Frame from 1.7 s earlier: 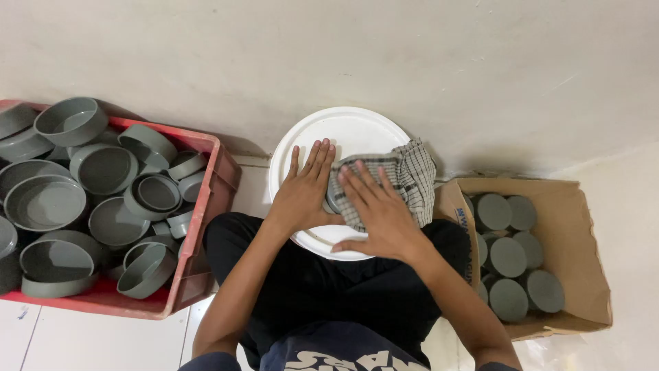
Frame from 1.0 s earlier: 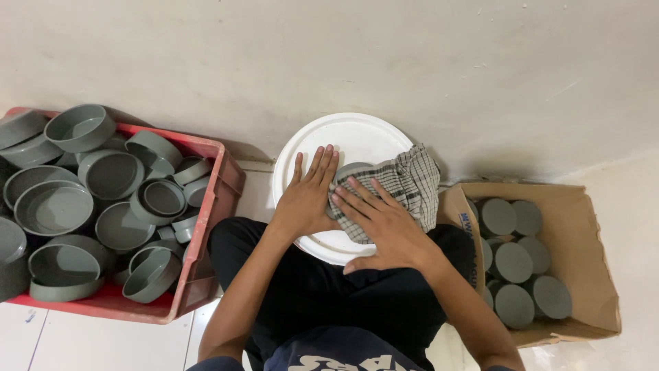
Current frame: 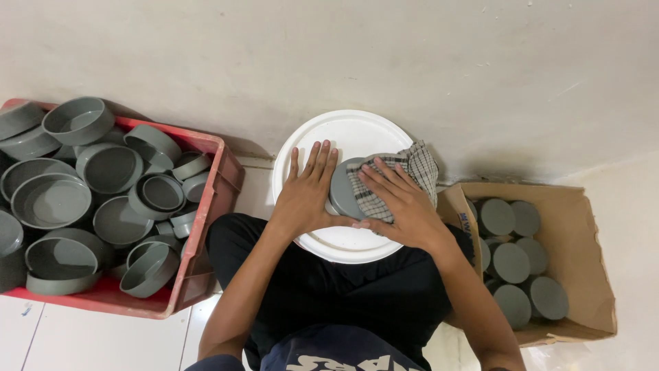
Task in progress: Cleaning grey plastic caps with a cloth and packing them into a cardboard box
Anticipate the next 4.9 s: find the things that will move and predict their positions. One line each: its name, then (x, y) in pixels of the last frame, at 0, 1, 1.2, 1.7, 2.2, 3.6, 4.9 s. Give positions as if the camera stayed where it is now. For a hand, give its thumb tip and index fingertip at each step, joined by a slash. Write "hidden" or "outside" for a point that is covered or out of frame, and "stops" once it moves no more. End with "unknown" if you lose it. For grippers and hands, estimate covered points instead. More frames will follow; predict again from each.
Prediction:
right hand: (356, 225)/(357, 176) (347, 248)/(338, 196) (363, 225)/(363, 180) (351, 235)/(347, 192) (340, 240)/(337, 194) (363, 223)/(352, 190) (373, 227)/(359, 202)

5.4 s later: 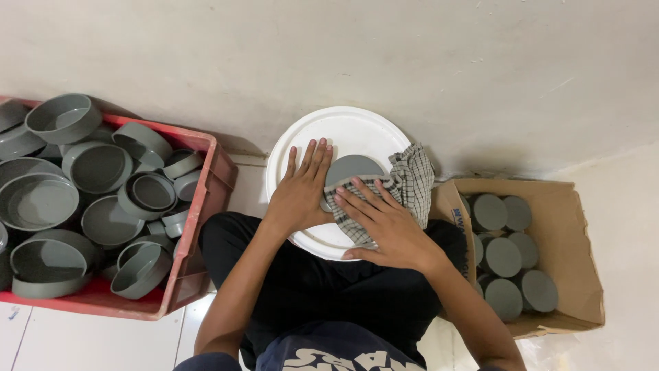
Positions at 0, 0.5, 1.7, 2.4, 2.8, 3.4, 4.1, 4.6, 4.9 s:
round grey plastic cap: (353, 184) (355, 185) (355, 185) (354, 185) (355, 185) (357, 184) (335, 182) stops
checkered cloth: (391, 193) (397, 191) (396, 188) (397, 188) (400, 192) (397, 198) (405, 180) (398, 177) (398, 177)
left hand: (341, 218)/(331, 148) (348, 223)/(332, 150) (353, 223)/(332, 149) (351, 221)/(333, 149) (354, 223)/(333, 148) (344, 218)/(338, 146) (335, 226)/(315, 140) (328, 226)/(320, 140) (321, 216)/(324, 140)
right hand: (340, 258)/(333, 198) (331, 244)/(338, 174) (336, 237)/(347, 166) (332, 240)/(341, 168) (363, 260)/(356, 192) (348, 252)/(343, 197) (369, 185)/(355, 154) (345, 220)/(359, 150) (347, 215)/(357, 145)

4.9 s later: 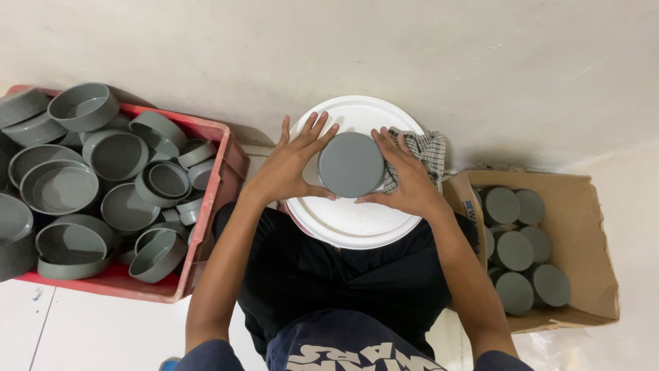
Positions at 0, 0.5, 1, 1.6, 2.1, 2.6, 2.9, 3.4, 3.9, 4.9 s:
round grey plastic cap: (351, 165) (355, 179) (347, 183) (337, 185) (338, 183) (355, 175) stops
checkered cloth: (419, 159) (419, 159) (419, 159) (419, 159) (407, 159) (400, 181) (396, 178) (395, 179) (405, 176) (399, 176)
left hand: (335, 203)/(339, 127) (333, 179)/(339, 162) (338, 184)/(316, 180) (318, 219)/(316, 158) (339, 231)/(330, 147) (358, 220)/(350, 140) (347, 215)/(351, 139) (344, 214)/(343, 138) (345, 222)/(345, 143) (348, 217)/(348, 143)
right hand: (361, 203)/(373, 132) (382, 187)/(373, 165) (375, 184)/(379, 172) (357, 211)/(363, 167) (385, 186)/(378, 167) (356, 216)/(363, 188) (331, 230)/(339, 192) (340, 236)/(347, 193) (333, 211)/(357, 169) (339, 240)/(342, 196)

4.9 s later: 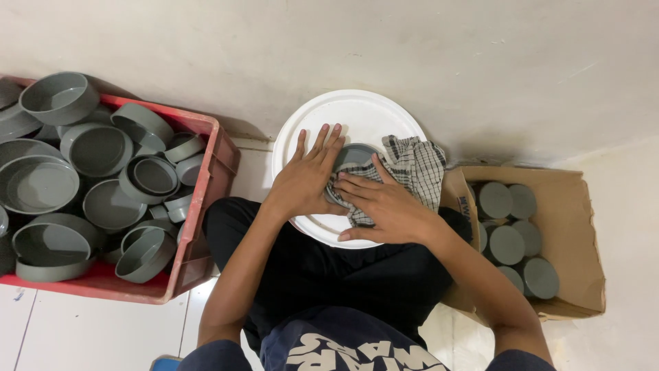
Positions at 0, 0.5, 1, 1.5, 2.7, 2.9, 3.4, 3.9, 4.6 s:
checkered cloth: (399, 178) (402, 181) (401, 178) (399, 183) (411, 173) (416, 168) stops
left hand: (344, 217)/(344, 140) (345, 215)/(343, 141) (342, 217)/(342, 140) (334, 214)/(343, 140) (341, 217)/(327, 146) (336, 219)/(319, 131) (335, 222)/(332, 131) (332, 220)/(342, 117) (327, 221)/(341, 136)
right hand: (335, 242)/(337, 195) (345, 234)/(366, 191) (331, 210)/(350, 163) (323, 238)/(333, 185) (383, 161)/(395, 126) (396, 168)/(393, 117) (362, 214)/(371, 132) (363, 193)/(369, 127) (371, 180)/(367, 145)

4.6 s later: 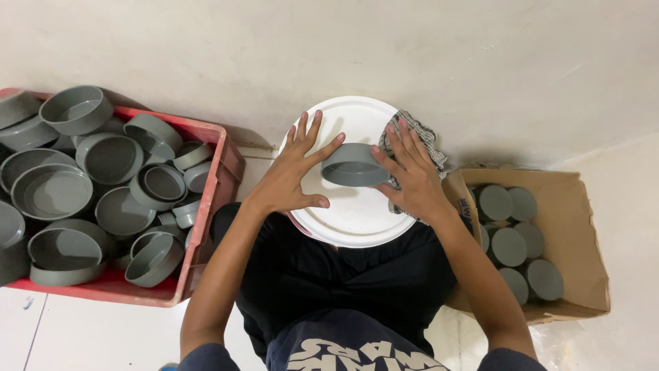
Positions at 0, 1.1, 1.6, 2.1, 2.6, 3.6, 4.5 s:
round grey plastic cap: (355, 165) (352, 170) (347, 178) (347, 178) (349, 175) (356, 165) (356, 166)
checkered cloth: (415, 159) (415, 159) (415, 159) (417, 159) (409, 165) (399, 175) (405, 168)
left hand: (333, 217)/(344, 138) (334, 162)/(328, 176) (331, 204)/(323, 151) (352, 219)/(342, 140) (350, 214)/(348, 138) (350, 202)/(341, 127) (356, 207)/(341, 131)
right hand: (373, 180)/(369, 146) (376, 161)/(384, 159) (362, 211)/(371, 158) (391, 171)/(390, 162) (391, 156)/(389, 150) (344, 221)/(333, 188) (348, 205)/(341, 160)

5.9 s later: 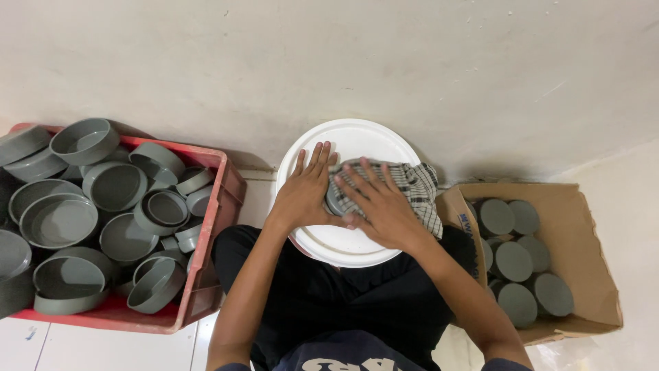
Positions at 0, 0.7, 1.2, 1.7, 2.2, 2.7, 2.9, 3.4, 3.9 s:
left hand: (351, 231)/(337, 156) (341, 221)/(337, 153) (343, 221)/(336, 151) (346, 229)/(337, 153) (355, 231)/(338, 152) stops
right hand: (341, 218)/(336, 179) (340, 232)/(327, 198) (342, 233)/(329, 197) (335, 238)/(334, 188) (347, 210)/(353, 163) (360, 219)/(360, 176) (338, 217)/(340, 168) (351, 208)/(359, 164) (366, 226)/(357, 185)

